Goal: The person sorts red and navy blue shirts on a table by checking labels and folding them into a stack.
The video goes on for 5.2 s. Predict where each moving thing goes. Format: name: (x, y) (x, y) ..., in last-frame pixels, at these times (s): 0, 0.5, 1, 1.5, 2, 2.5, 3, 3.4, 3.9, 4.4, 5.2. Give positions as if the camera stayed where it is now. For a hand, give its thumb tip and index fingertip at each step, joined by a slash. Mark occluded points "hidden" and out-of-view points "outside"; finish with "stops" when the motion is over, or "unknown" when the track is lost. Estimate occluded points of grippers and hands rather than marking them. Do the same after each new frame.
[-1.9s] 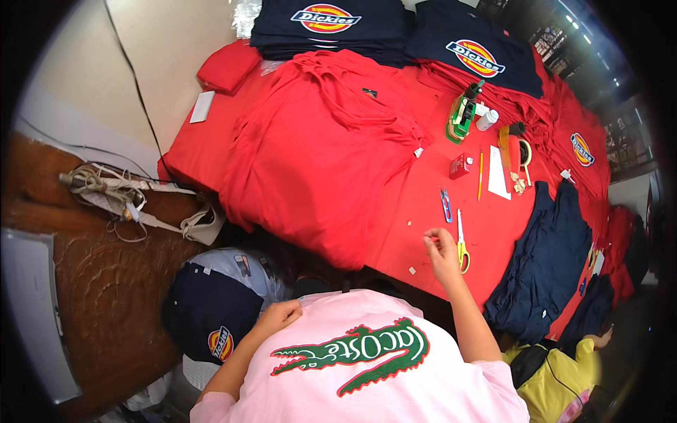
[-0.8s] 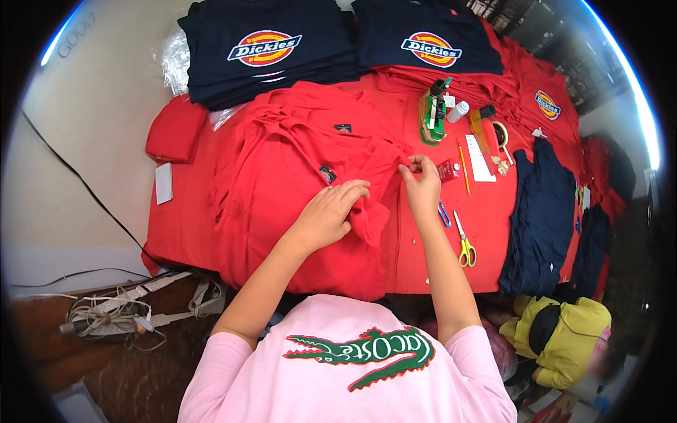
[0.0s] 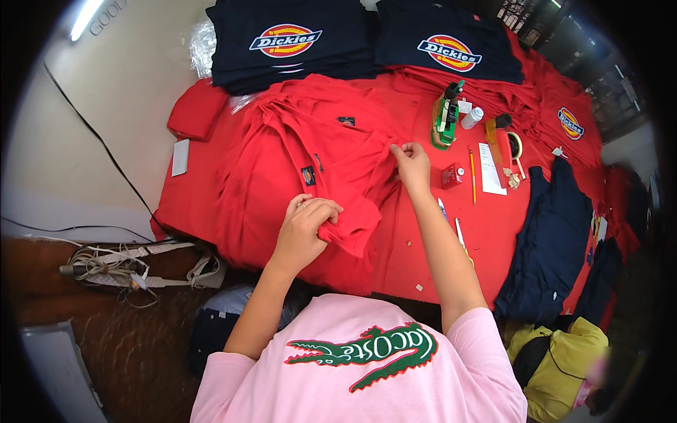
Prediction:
bunch of red shirts: (296, 190) (292, 191) (288, 184) (289, 181) (289, 181) (287, 184) (288, 186) (283, 185) (285, 179) (296, 185) (345, 316)
left hand: (328, 225)/(332, 218) (337, 214)/(345, 174) (340, 217)/(341, 204) (342, 211)/(339, 202) (336, 216)/(341, 204) (335, 226)/(333, 212) (341, 230)/(348, 187) (334, 225)/(338, 205) (334, 225)/(340, 200) (367, 242)/(361, 219) (329, 334)/(319, 318)
right hand: (393, 147)/(400, 150) (373, 191)/(373, 187) (402, 158)/(408, 156) (402, 159)/(407, 151) (376, 187)/(379, 185) (378, 190)/(381, 185) (396, 161)/(404, 159) (371, 171)/(373, 167) (347, 222)/(346, 214) (343, 233)/(382, 179) (393, 336)/(378, 316)

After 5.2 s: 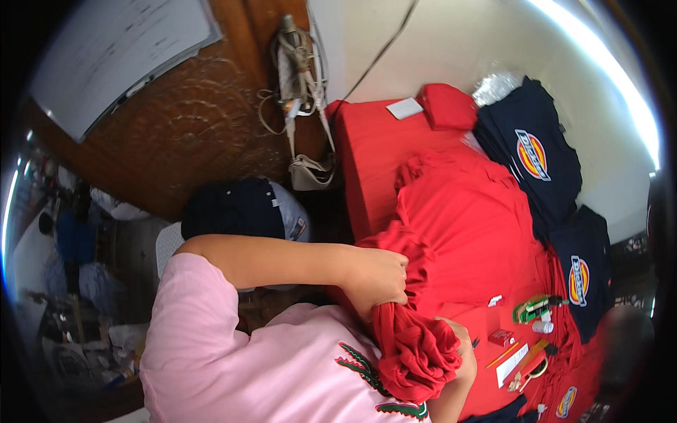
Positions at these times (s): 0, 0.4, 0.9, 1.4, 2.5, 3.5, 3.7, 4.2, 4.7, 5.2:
bunch of red shirts: (407, 323) (349, 313) (268, 273) (268, 281) (352, 186) (383, 143) (375, 143) stops
red shirt: hidden hidden hidden hidden (470, 214) (470, 214) (467, 228) (480, 233) (485, 234) (474, 253)
left hand: (371, 319)/(381, 302) (305, 313)/(324, 295) (231, 307)/(238, 286) (222, 339)/(223, 306) (272, 135)/(284, 108) (390, 139)/(388, 121) (422, 158)/(425, 150) (458, 224)/(469, 214) (474, 231)/(488, 212) (438, 194)/(438, 194)
right hand: (415, 368)/(421, 347) (376, 338)/(375, 323) (281, 272)/(284, 263) (295, 280)/(298, 271) (408, 215)/(407, 211) (517, 249)/(525, 249) (524, 270)/(529, 275) (483, 252)/(482, 248) (494, 253)/(498, 240) (517, 337)/(502, 345)

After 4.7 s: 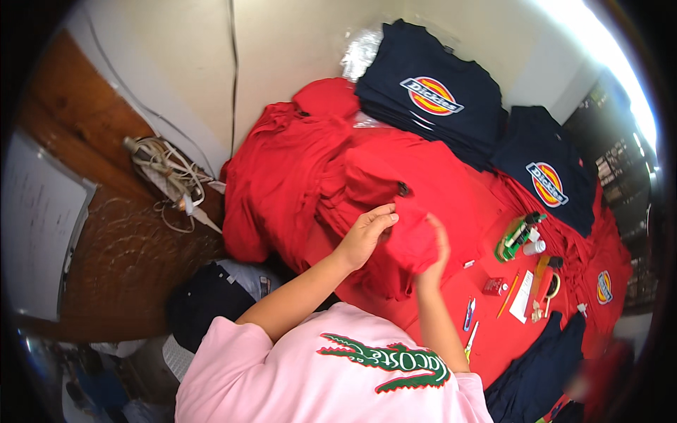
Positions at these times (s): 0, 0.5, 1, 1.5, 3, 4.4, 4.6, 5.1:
red shirt: (413, 217) (378, 280) (274, 298) (276, 267) (273, 174) hidden hidden hidden
red shirt: hidden hidden (377, 187) (377, 187) (387, 209) (236, 171) (274, 163) (291, 179)
left hand: (396, 226)/(402, 198) (330, 224)/(333, 221) (202, 299)/(220, 267) (242, 265)/(253, 265) (329, 213)/(322, 178) (209, 114)/(204, 107) (262, 110)/(255, 98) (291, 170)/(286, 154)
right hand: (431, 230)/(431, 213) (424, 382)/(399, 401) (275, 275)/(263, 271) (275, 229)/(265, 223) (406, 262)/(405, 254) (329, 143)/(328, 132) (362, 123)/(367, 116) (470, 263)/(474, 261)

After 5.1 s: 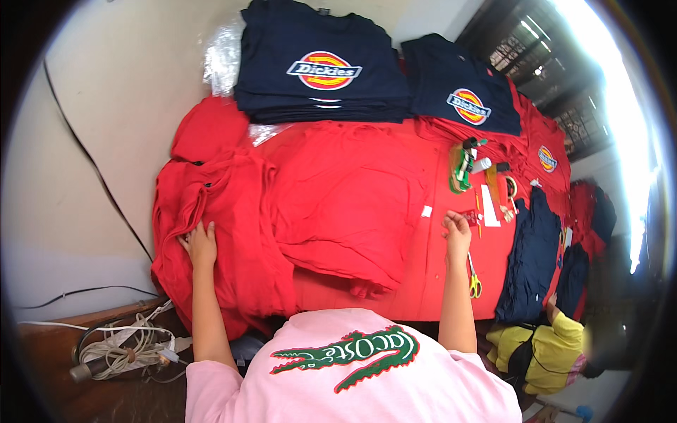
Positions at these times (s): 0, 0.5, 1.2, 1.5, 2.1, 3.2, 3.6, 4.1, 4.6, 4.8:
stack of red shirts: (349, 211) (369, 215) (401, 237) (393, 234) stops
bunch of red shirts: hidden hidden (390, 230) (388, 223) (412, 240) outside (417, 342) (373, 237) (381, 241) (386, 257)
left hand: (215, 228)/(198, 214) (336, 251)/(335, 210) (335, 289)/(364, 267) (328, 279)/(356, 257) (389, 239)/(402, 235) outside (363, 374)/(366, 374) (362, 176)/(355, 162) (365, 177)/(363, 165) (371, 199)/(366, 191)
right hand: (442, 217)/(442, 212) (396, 239)/(381, 241) (461, 244)/(461, 243) (453, 202)/(453, 191) (456, 303)/(451, 285) outside (525, 327)/(523, 321) (443, 204)/(445, 199) (440, 212)/(448, 195) (446, 226)/(453, 214)

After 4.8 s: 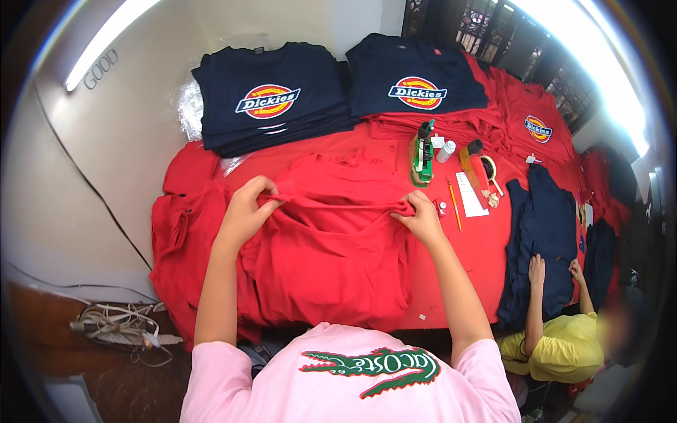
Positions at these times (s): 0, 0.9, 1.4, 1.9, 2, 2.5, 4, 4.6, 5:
bunch of red shirts: (333, 259) outside (305, 273) (324, 243) (324, 243) (326, 250) (295, 286) (314, 252) (309, 262)
right hand: (397, 219)/(403, 204) outside (405, 226)/(410, 214) (394, 203)/(402, 196) (395, 202)/(403, 195) (398, 235)/(408, 204) (382, 267)/(378, 254) (365, 234)/(364, 226) (404, 249)/(401, 227)

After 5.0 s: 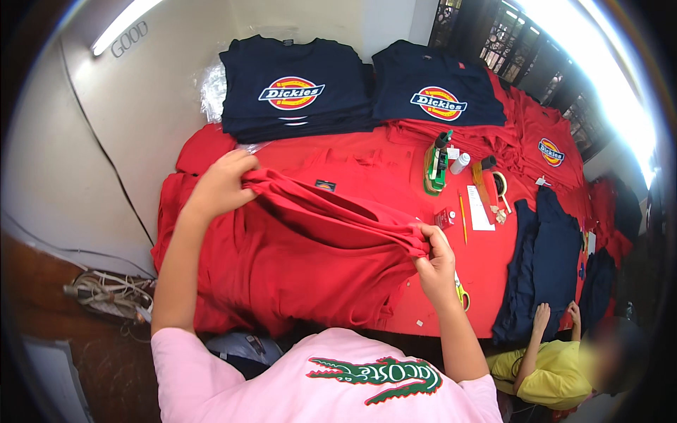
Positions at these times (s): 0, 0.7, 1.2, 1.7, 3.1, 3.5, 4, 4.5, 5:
bunch of red shirts: (317, 254) outside outside (347, 244) outside outside (321, 261) (328, 229) (317, 228)
right hand: (414, 251)/(413, 230) outside outside/(420, 419) (426, 229)/(425, 222) outside outside (422, 249)/(421, 229) (386, 195)/(383, 184) (404, 200)/(401, 189)

